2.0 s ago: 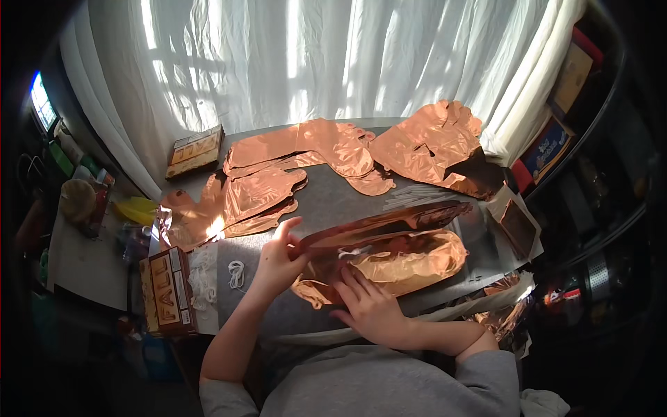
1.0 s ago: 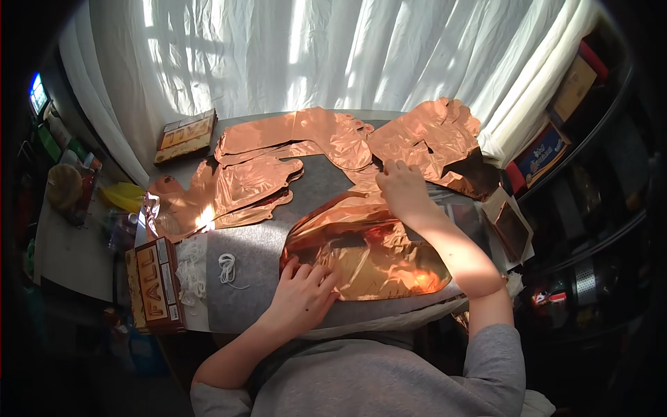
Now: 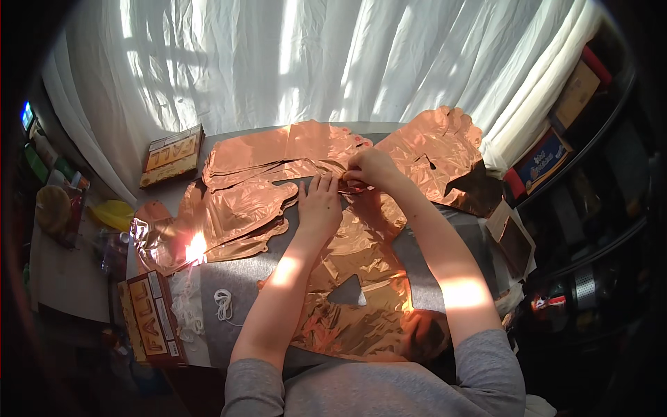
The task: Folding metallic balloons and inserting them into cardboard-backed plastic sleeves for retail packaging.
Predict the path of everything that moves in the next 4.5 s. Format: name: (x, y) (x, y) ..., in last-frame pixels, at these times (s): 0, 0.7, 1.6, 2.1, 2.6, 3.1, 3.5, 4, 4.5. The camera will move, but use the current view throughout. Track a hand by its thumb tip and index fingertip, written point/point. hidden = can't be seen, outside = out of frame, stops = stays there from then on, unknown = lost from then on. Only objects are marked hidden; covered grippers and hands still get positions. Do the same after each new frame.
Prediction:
copper foil letter L balloon: (307, 143) (305, 144) (306, 143) (304, 141) (309, 82) (349, 71) (373, 242) (334, 249) (329, 277)
left hand: (334, 195)/(334, 175) (337, 185)/(334, 181) (336, 190)/(338, 179) (346, 186)/(338, 167) (350, 189)/(339, 167) (348, 185)/(322, 158) (335, 183)/(336, 168) (260, 110)/(276, 108) outside
right hand: (348, 176)/(353, 173) (354, 191)/(359, 185) (360, 171)/(361, 167) (352, 134)/(349, 127) (359, 2)/outside unknown

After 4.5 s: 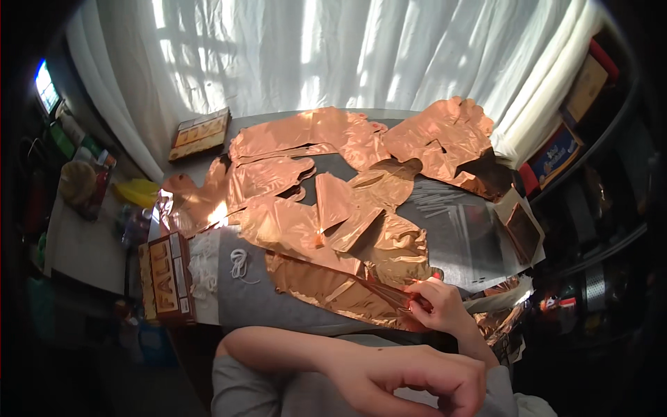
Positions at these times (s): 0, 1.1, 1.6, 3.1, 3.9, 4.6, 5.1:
copper foil letter L balloon: (339, 238) (373, 255) stops
left hand: outside outside (324, 412)/outside (289, 411)/outside (300, 416)/outside (370, 391)/(384, 384) (343, 384)/(387, 416)
right hand: (412, 304)/(410, 292) (467, 296)/(461, 289) (467, 300)/(459, 293) (466, 307)/(457, 299) (461, 308)/(455, 301) stops

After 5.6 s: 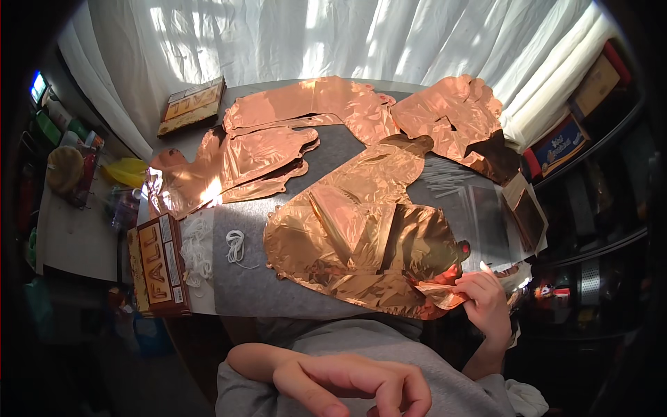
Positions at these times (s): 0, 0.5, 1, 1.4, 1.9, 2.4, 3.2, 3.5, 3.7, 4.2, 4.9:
copper foil letter L balloon: (377, 238) (380, 240) (387, 237) (384, 236) (377, 239) (362, 241) (374, 244) (374, 245) (381, 257) (413, 307) (361, 240)
left hand: outside outside (363, 295)/(361, 284) (343, 260)/(340, 249) (352, 415)/outside (329, 402)/(377, 405) (306, 314)/(312, 287) (308, 299)/(310, 288) (328, 300)/(316, 281) (361, 305)/(380, 284) (278, 228)/(280, 214)
right hand: (464, 295)/(459, 289) (466, 297)/(460, 290) (464, 298)/(458, 292) (463, 298)/(457, 293) (440, 308)/(438, 268) (384, 241)/(382, 200) (428, 243)/(436, 228) (437, 235)/(447, 229) (457, 260)/(458, 251) (482, 316)/(491, 309) (435, 218)/(434, 199)

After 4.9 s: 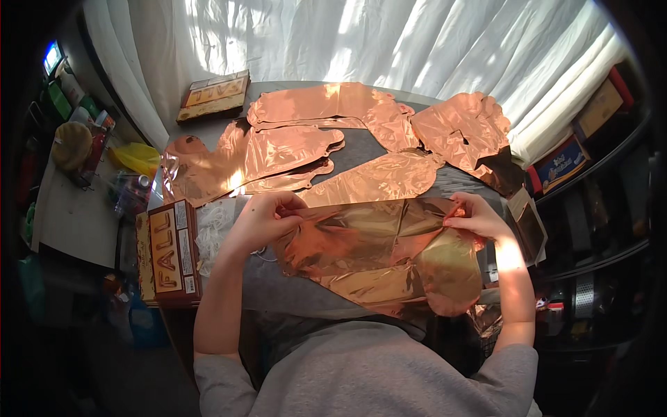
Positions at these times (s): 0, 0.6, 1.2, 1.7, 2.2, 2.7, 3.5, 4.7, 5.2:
copper foil letter L balloon: (380, 240) (359, 230) (355, 231) (356, 228) (356, 232) (357, 234) (322, 241) stops
copper foil letter F balloon: (253, 156) (253, 156) (253, 156) (253, 156) (253, 156) (253, 156) (250, 151) (355, 73) (381, 178)
left hand: (300, 223)/(302, 210) (289, 211)/(288, 195) (283, 204)/(281, 193) (277, 205)/(279, 190) (280, 216)/(282, 199) (282, 213)/(286, 201) (229, 176)/(238, 168) (250, 186)/(234, 177) (372, 305)/(385, 259)
right hand: (447, 224)/(446, 206) (438, 207)/(438, 206) (439, 201)/(437, 195) (439, 201)/(437, 194) (440, 204)/(439, 194) (447, 211)/(445, 201) (243, 181)/(249, 181) (405, 55)/(394, 52) (356, 311)/(368, 281)

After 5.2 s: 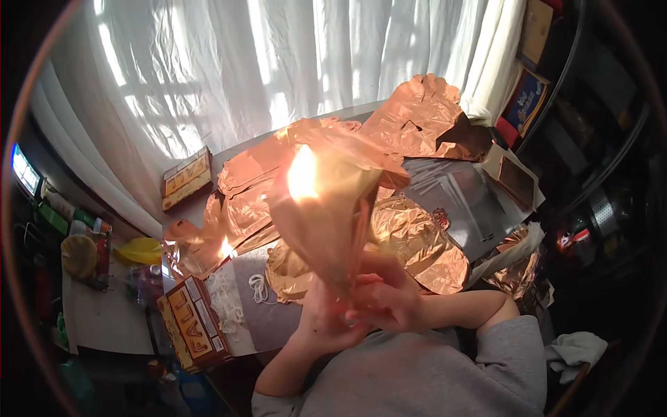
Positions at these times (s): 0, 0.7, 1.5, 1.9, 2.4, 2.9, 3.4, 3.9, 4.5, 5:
copper foil letter F balloon: (328, 203) (402, 324) (360, 265) (367, 260) (368, 258) (370, 258) (371, 256) (375, 258) (378, 260) (373, 257)
left hand: (368, 312)/(361, 269) (340, 364)/(357, 356) (262, 282)/(257, 274) (262, 272)/(251, 257) (316, 275)/(320, 249) (317, 275)/(321, 248) (315, 275)/(321, 247) (321, 275)/(321, 247) stops
right hand: (347, 322)/(347, 293) (460, 191)/(387, 240) (405, 230)/(407, 211) (411, 225)/(410, 204) (383, 207)/(381, 201) (388, 207)/(383, 205) (395, 199)/(388, 199) (414, 230)/(405, 223) (440, 283)/(438, 277) (441, 279)/(423, 262)

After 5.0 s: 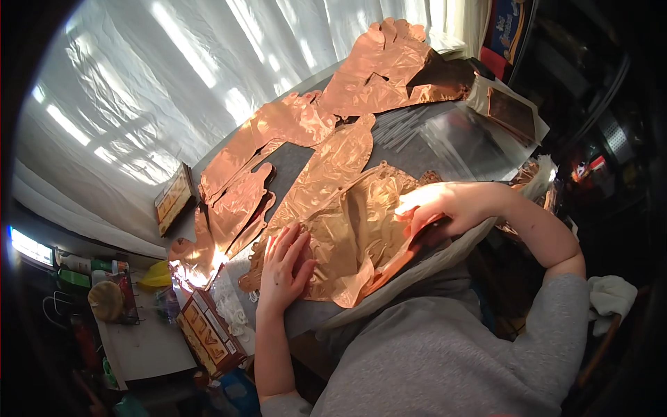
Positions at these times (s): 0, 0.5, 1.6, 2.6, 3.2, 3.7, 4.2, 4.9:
copper foil letter F balloon: (354, 235) (358, 239) (364, 241) (357, 230) (351, 234) (347, 235) (347, 254) (352, 251)
right hand: (436, 245)/(411, 230) (368, 180)/(364, 174) (454, 252)/(449, 241) (409, 197)/(413, 191) (403, 192)/(401, 189) (405, 189)/(397, 172) (370, 233)/(348, 223) (372, 214)/(366, 205)

